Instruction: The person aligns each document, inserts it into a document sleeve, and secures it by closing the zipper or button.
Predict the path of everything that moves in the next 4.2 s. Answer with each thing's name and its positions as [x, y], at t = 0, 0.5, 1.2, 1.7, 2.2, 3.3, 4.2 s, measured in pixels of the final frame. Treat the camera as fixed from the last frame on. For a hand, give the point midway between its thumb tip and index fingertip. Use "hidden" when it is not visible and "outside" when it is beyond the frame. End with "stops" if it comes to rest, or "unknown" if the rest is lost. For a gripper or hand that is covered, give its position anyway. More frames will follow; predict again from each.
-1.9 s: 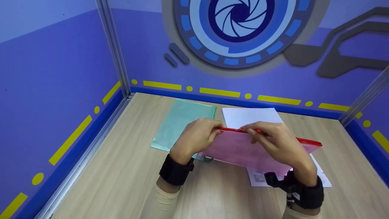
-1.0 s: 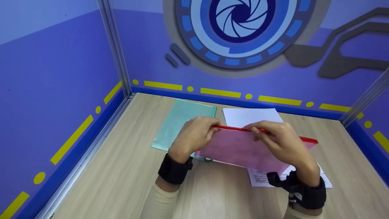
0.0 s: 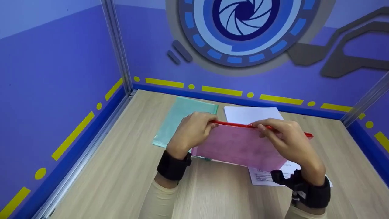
pink document sleeve with red zipper: [246, 146] [244, 145] [244, 145] [243, 144] [242, 143] [240, 137] [234, 132]
left hand: [220, 127] [219, 126] [218, 126] [217, 125] [217, 125] [209, 119] [202, 116]
right hand: [259, 130] [261, 128] [264, 127] [267, 126] [269, 125] [276, 120] [280, 119]

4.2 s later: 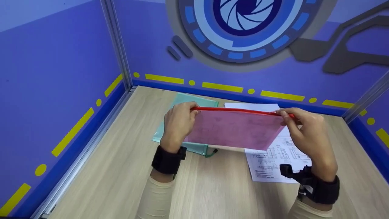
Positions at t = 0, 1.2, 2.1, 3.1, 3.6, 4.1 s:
pink document sleeve with red zipper: [235, 129] [232, 128] [226, 121] [231, 83] [252, 87] [260, 77]
green zippered document sleeve: [187, 121] [187, 121] [187, 121] [187, 121] [187, 121] [173, 119]
left hand: [202, 112] [201, 111] [196, 102] [183, 88] [208, 136] [196, 127]
right hand: [282, 115] [299, 111] [289, 116] [270, 107] [280, 104] [285, 99]

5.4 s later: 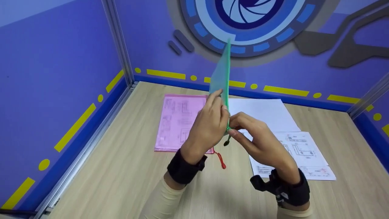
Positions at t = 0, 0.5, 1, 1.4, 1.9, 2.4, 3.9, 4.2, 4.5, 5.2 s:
green zippered document sleeve: [220, 91] [226, 118] [228, 117] [253, 118] [261, 122] [267, 124] [277, 123] [274, 126] [272, 127] [268, 127]
left hand: [227, 111] [231, 110] [243, 112] [251, 113] [252, 115] [250, 117] [241, 116] [238, 115] [237, 115] [233, 114]
right hand: [231, 133] [232, 131] [242, 118] [245, 120] [248, 119] [250, 118] [251, 117] [251, 117] [251, 117] [255, 116]

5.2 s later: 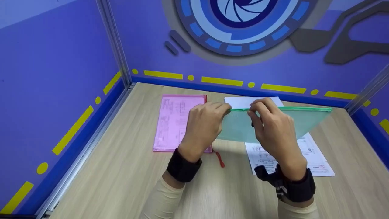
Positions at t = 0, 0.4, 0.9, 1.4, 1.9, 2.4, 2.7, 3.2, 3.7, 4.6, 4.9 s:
green zippered document sleeve: [264, 125] [263, 127] [258, 127] [256, 127] [254, 126] [253, 126] [252, 126] [251, 126] [249, 124] [244, 122] [240, 119]
left hand: [230, 113] [228, 112] [225, 111] [223, 109] [221, 109] [219, 109] [217, 108] [216, 107] [214, 106] [209, 105] [205, 101]
right hand: [251, 115] [254, 115] [253, 115] [255, 115] [256, 115] [257, 115] [257, 114] [258, 114] [258, 114] [261, 111] [264, 110]

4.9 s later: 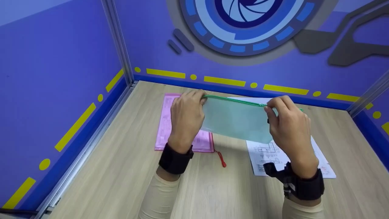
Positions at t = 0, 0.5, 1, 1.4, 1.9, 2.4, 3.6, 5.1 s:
green zippered document sleeve: [243, 119] [236, 114] [235, 115] [228, 110] [229, 108] [234, 111] [272, 100] [219, 88]
left hand: [208, 100] [202, 97] [198, 96] [190, 94] [190, 93] [193, 94] [247, 124] [253, 121]
right hand: [268, 110] [269, 109] [270, 110] [272, 109] [283, 105] [291, 102] [271, 105] [253, 115]

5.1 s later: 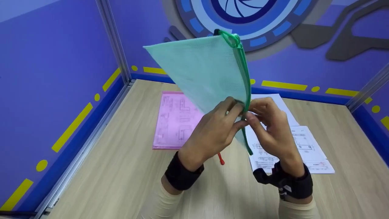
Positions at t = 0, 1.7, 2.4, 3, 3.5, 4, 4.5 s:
green zippered document sleeve: [214, 85] [216, 118] [203, 126] [202, 125] [202, 125] [201, 125] [196, 124]
printed technical drawing sheet: [285, 148] [285, 148] [285, 148] [281, 153] [269, 157] [269, 164] [273, 141]
left hand: [249, 118] [220, 106] [218, 116] [218, 115] [217, 114] [215, 114] [211, 112]
right hand: [249, 112] [223, 125] [250, 114] [267, 141] [262, 147] [266, 147] [285, 121]

